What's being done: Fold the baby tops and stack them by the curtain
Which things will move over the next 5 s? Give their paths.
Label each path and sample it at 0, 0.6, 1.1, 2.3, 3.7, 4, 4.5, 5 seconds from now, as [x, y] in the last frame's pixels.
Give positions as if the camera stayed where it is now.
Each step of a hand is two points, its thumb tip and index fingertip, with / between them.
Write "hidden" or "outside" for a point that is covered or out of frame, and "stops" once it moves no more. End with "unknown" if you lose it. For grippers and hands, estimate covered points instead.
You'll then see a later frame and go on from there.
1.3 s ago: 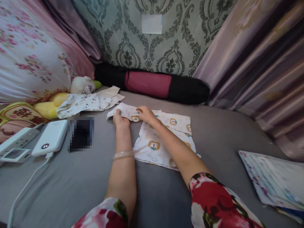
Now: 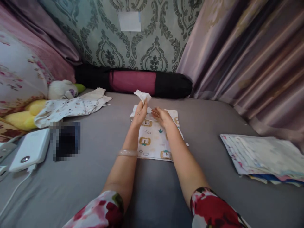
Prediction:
left hand: [147, 100]/[149, 96] [142, 110]/[144, 108] [137, 118]/[139, 114] [150, 114]/[148, 110] [133, 123]/[131, 125] [133, 124]/[132, 124] [132, 123]/[130, 120] [145, 126]/[143, 118]
right hand: [156, 107]/[154, 108] [163, 109]/[163, 110] [169, 114]/[169, 108] [152, 116]/[153, 111] [177, 129]/[177, 129] [177, 127]/[177, 127] [181, 128]/[179, 123] [166, 128]/[168, 119]

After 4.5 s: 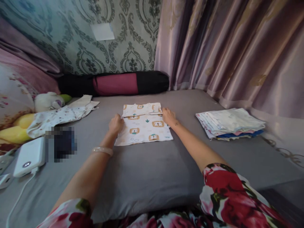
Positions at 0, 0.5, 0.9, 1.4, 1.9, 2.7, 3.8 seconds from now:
white baby top with lion print: [143, 123] [144, 123] [144, 123] [144, 123] [144, 122] [143, 114] [143, 112]
left hand: [122, 119]/[120, 117] [134, 119]/[131, 113] [133, 120]/[130, 114] [121, 136]/[116, 129] [122, 138]/[123, 135] [123, 111]/[123, 114] [125, 107]/[123, 108]
right hand: [164, 115]/[162, 112] [152, 117]/[152, 110] [154, 117]/[154, 110] [169, 129]/[169, 123] [171, 136]/[167, 136] unknown

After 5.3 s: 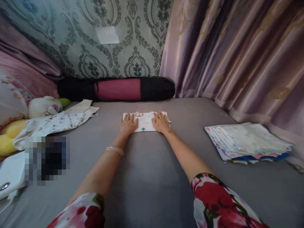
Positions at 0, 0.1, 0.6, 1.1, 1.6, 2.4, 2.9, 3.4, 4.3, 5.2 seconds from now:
left hand: [137, 120]/[133, 114] [136, 120]/[132, 115] [133, 119]/[130, 114] [137, 120]/[134, 115] [143, 120]/[141, 114] [143, 120]/[145, 115] [136, 125]/[136, 121] [124, 127]/[124, 124] [122, 127]/[122, 126] [118, 126]/[118, 122]
right hand: [153, 119]/[154, 113] [155, 119]/[157, 113] [159, 117]/[162, 112] [154, 119]/[156, 114] [149, 118]/[150, 113] [145, 119]/[145, 114] [145, 119]/[145, 115] [137, 120]/[138, 115] [129, 119]/[131, 114] [120, 121]/[122, 117]

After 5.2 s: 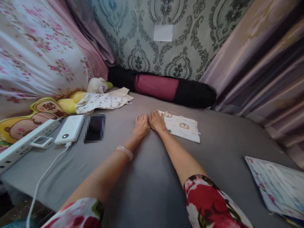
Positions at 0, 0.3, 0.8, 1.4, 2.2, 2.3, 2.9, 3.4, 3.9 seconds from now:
left hand: [147, 120]/[148, 116] [148, 120]/[150, 115] [155, 125]/[157, 120] stops
right hand: [150, 115]/[151, 112] [151, 114]/[152, 111] [159, 119]/[160, 114] [167, 120]/[169, 115] [175, 123]/[177, 118] [175, 123]/[177, 118] [180, 124]/[182, 119] [181, 125]/[183, 120] [186, 125]/[190, 121]

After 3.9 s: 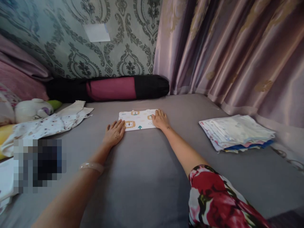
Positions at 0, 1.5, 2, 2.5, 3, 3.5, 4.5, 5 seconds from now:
white baby top with lion print: [141, 120] [141, 119] [141, 113] [142, 134] [142, 138] stops
left hand: [124, 128]/[124, 121] [125, 114]/[128, 112] [119, 106]/[121, 104] [117, 139]/[123, 136] [116, 148]/[124, 147] [124, 140]/[126, 137] [139, 132]/[137, 126] [131, 132]/[127, 127]
right hand: [153, 115]/[156, 110] [157, 111]/[154, 109] [162, 104]/[159, 102] [167, 132]/[162, 131] [168, 140]/[163, 141] [162, 135]/[156, 134] [143, 131]/[142, 125] [152, 128]/[153, 122]

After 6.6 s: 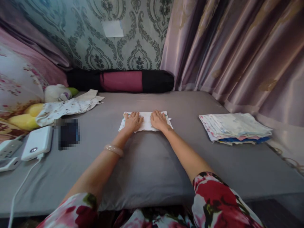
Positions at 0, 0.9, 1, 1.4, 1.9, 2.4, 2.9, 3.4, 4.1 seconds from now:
left hand: [142, 118]/[140, 115] [144, 120]/[144, 118] [144, 120]/[144, 118] [137, 122]/[137, 119] [125, 123]/[123, 119] [122, 122]/[121, 119] [120, 123]/[121, 119] stops
right hand: [152, 116]/[153, 113] [146, 119]/[146, 114] [146, 119]/[146, 115] [146, 119]/[146, 115] [136, 119]/[138, 115] [133, 118]/[134, 113] [130, 119]/[132, 114] [123, 120]/[124, 114] [122, 118]/[123, 113]

